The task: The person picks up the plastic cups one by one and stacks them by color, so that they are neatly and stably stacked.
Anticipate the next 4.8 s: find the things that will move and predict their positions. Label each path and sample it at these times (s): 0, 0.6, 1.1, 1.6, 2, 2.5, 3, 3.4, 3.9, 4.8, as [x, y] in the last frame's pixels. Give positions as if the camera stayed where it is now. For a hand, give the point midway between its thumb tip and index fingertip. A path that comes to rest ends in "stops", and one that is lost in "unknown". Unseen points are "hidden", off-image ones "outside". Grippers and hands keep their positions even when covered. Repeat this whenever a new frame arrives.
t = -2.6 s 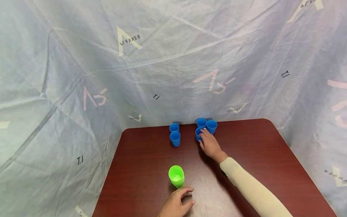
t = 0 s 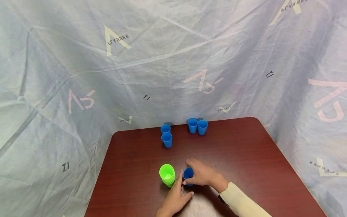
right hand: [185, 176] [186, 180] [187, 178] [189, 175] [186, 166] [177, 152] [168, 145] [164, 143] [164, 143] [167, 141]

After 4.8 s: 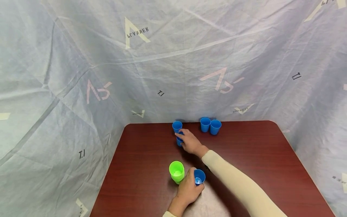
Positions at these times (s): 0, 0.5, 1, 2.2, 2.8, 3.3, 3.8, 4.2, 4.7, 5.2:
blue plastic cup: [179, 139] [188, 145] [194, 155] [201, 171] [202, 174] [201, 176] stops
right hand: [178, 139] [182, 140] [187, 148] [193, 165] [193, 171] [194, 175] [194, 177] [194, 178] stops

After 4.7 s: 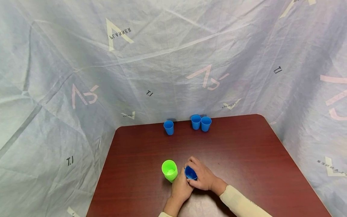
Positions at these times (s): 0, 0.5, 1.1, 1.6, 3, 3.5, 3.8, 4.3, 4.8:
right hand: [186, 175] [187, 177] [187, 177] [185, 174] [200, 137] [203, 128] [203, 126] stops

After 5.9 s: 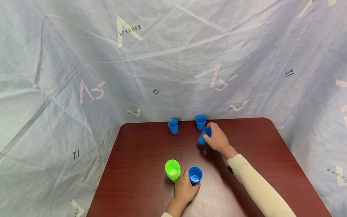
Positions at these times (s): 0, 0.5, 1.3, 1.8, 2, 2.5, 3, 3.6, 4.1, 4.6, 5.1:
blue plastic cup: [204, 136] [199, 147] [198, 157] [198, 163] [197, 164] [197, 167] [196, 171] [197, 172] stops
left hand: [196, 178] [197, 177] [197, 176] [197, 176] [197, 177] [197, 176] [198, 177] [199, 176] [198, 171] stops
right hand: [207, 132] [201, 139] [198, 147] [195, 155] [193, 160] [192, 167] [192, 175] [193, 177] [191, 175] [191, 162] [185, 149]

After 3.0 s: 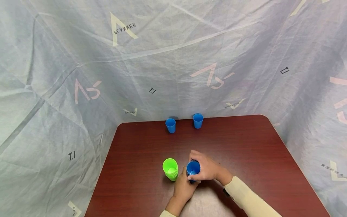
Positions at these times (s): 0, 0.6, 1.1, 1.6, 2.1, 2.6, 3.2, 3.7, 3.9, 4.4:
right hand: [189, 173] [191, 175] [189, 173] [189, 161] [183, 148] [178, 140] unknown

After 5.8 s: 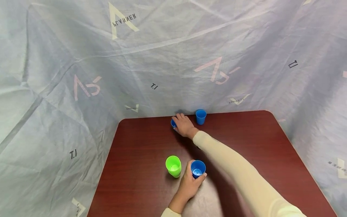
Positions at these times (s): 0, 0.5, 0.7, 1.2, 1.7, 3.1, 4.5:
blue plastic cup: [174, 124] [176, 128] [176, 129] [182, 134] [187, 136] [196, 155] [198, 164]
right hand: [174, 123] [175, 123] [175, 125] [178, 128] [184, 130] [191, 145] [192, 162]

